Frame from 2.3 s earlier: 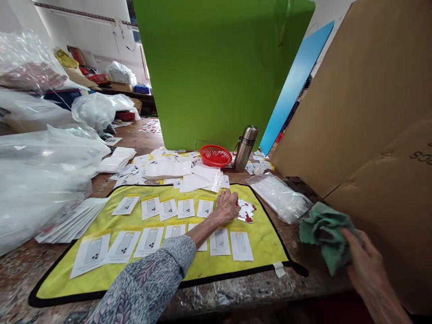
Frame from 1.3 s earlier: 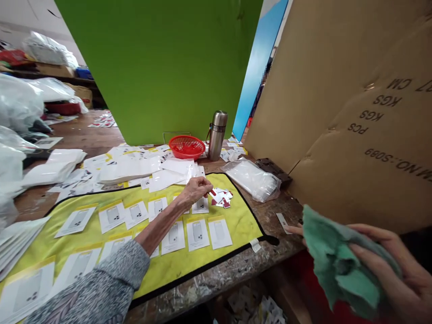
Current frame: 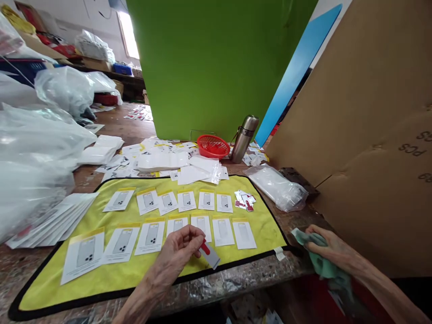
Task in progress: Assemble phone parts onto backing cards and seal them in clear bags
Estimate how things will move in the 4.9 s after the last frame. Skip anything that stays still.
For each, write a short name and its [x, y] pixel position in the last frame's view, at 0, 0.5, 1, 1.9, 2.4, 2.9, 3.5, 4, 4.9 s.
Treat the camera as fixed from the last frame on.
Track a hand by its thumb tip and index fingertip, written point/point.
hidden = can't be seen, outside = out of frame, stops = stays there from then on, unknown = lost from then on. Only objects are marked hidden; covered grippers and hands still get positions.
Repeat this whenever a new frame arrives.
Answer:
green cleaning cloth: [325, 261] [262, 241] [226, 298] [253, 310] [263, 308] [272, 306] [282, 278] [285, 288] [284, 288]
silver phone part with red backing: [210, 256] [223, 254] [216, 272] [221, 230] stops
silver phone part with red backing: [260, 219] [260, 219] [260, 219] [260, 219] [260, 219] [256, 223] [249, 229] [246, 233] [245, 232]
left hand: [208, 232]/[205, 239] [221, 237]/[216, 243] [213, 253]/[206, 258] [218, 214]/[220, 218] [260, 217]/[261, 218] [264, 213]/[266, 216] [246, 214]/[246, 215] [242, 222]/[247, 225] [249, 193]/[249, 193]
right hand: [303, 240]/[309, 241] [253, 225]/[249, 220] [231, 275]/[230, 255] [240, 293]/[245, 304] unknown

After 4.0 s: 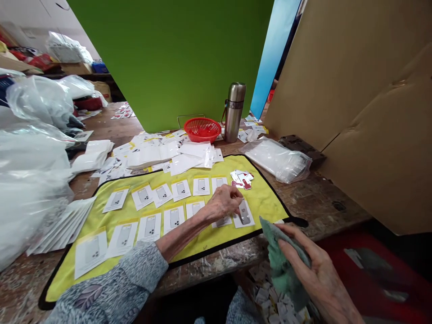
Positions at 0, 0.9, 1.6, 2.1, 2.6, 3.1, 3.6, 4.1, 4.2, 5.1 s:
green cleaning cloth: [283, 261] [284, 260] [253, 247] [224, 209] [229, 244] [266, 262] [268, 262] [236, 191] [228, 200] [239, 248]
silver phone part with red backing: hidden [245, 180] [236, 209] [229, 219] [221, 230] [218, 186] stops
silver phone part with red backing: hidden hidden hidden hidden hidden hidden [243, 177] [229, 184] [224, 186] [194, 181]
left hand: [238, 202]/[244, 205] [244, 172]/[243, 173] [230, 203]/[225, 198] [230, 207]/[220, 206] [223, 209]/[217, 217] [223, 174]/[223, 177] [241, 185]/[241, 185] [240, 197]/[238, 197] [231, 192]/[227, 191] [190, 184]/[188, 183]
right hand: [282, 240]/[274, 230] [280, 237]/[273, 229] [250, 223]/[246, 224] [229, 218]/[219, 199] [220, 223]/[219, 227] [256, 237]/[255, 242] [258, 240]/[257, 245] [237, 199]/[231, 186] [236, 212]/[227, 195] [230, 231]/[233, 233]

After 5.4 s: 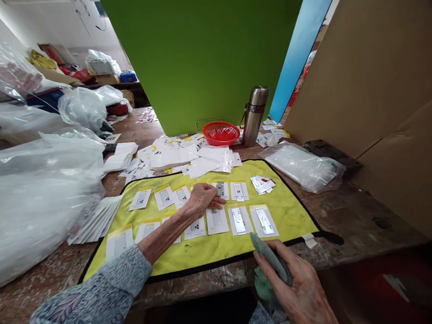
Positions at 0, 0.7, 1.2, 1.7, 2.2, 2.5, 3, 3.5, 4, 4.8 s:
green cleaning cloth: [269, 273] [277, 272] [288, 276] [270, 224] [262, 274] [278, 284] [289, 273] [293, 272] [311, 211] [298, 238]
silver phone part with red backing: hidden hidden [266, 183] [261, 197] [233, 216] [217, 222] stops
silver phone part with red backing: hidden hidden hidden hidden hidden hidden hidden [268, 186] [275, 188] [232, 175]
left hand: [220, 192]/[218, 191] [264, 185]/[259, 182] [270, 184]/[268, 183] [258, 190]/[254, 192] [235, 202]/[230, 206] [213, 205]/[213, 202] [266, 189]/[266, 181] [265, 189]/[266, 186] [277, 183]/[281, 182] [229, 166]/[226, 169]
right hand: [258, 254]/[255, 250] [267, 255]/[262, 256] [284, 253]/[278, 253] [275, 230]/[262, 213] [245, 239]/[253, 260] [265, 249]/[272, 272] [280, 241]/[285, 262] [280, 241]/[280, 258] [309, 194]/[300, 196] [283, 205]/[292, 221]

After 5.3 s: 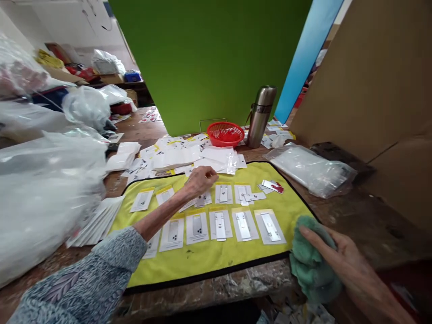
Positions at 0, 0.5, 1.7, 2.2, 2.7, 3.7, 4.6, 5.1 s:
green cleaning cloth: [313, 259] [316, 263] [308, 228] [312, 264] [316, 274] [319, 275] [309, 229] hidden
silver phone part with red backing: hidden hidden [277, 198] [226, 194] [198, 230] hidden hidden [196, 229]
silver phone part with red backing: hidden hidden hidden [265, 189] [265, 189] [274, 183] [232, 185] [200, 186]
left hand: [219, 179]/[219, 180] [274, 189]/[271, 182] [274, 187]/[271, 190] [223, 179]/[222, 183] [200, 223]/[202, 222] [278, 184]/[275, 184] [301, 198]/[301, 198] [206, 180]/[204, 181]
right hand: [299, 227]/[307, 245] [302, 230]/[308, 246] [304, 211]/[291, 207] [288, 230]/[294, 232] [298, 239]/[302, 246] [314, 237]/[308, 241] [305, 202]/[297, 198] unknown

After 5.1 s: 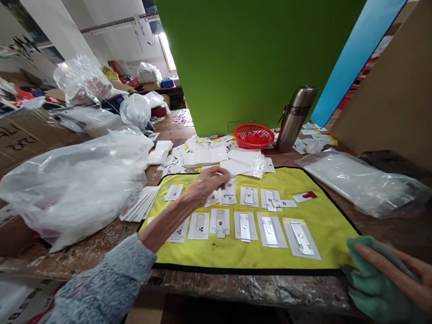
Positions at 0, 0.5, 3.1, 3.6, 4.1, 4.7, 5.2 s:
green cleaning cloth: hidden hidden hidden hidden [369, 279] [373, 263] [355, 241]
silver phone part with red backing: [229, 184] [213, 195] hidden [209, 196] stops
silver phone part with red backing: [305, 196] [305, 196] [251, 191] [200, 229] hidden hidden hidden
silver phone part with red backing: [286, 203] [286, 203] [286, 203] [286, 203] [291, 201] [304, 212] [322, 208]
left hand: [234, 179]/[233, 180] [222, 181]/[223, 181] [254, 182]/[253, 184] [203, 211]/[202, 208] [287, 206]/[288, 201] [301, 201]/[300, 204] [314, 198]/[309, 199]

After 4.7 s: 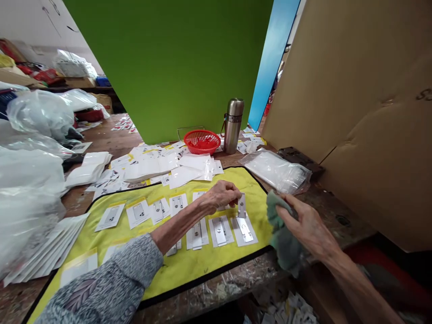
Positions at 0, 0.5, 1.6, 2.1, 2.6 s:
green cleaning cloth: [284, 234] [273, 221] hidden hidden [235, 152]
silver phone part with red backing: [242, 206] [251, 200] [131, 213] [134, 216] hidden
left hand: [240, 196]/[238, 200] [246, 193]/[242, 195] [128, 202]/[128, 206] [130, 208]/[131, 212] [178, 185]/[175, 171]
right hand: [272, 207]/[267, 209] [263, 207]/[257, 203] unknown

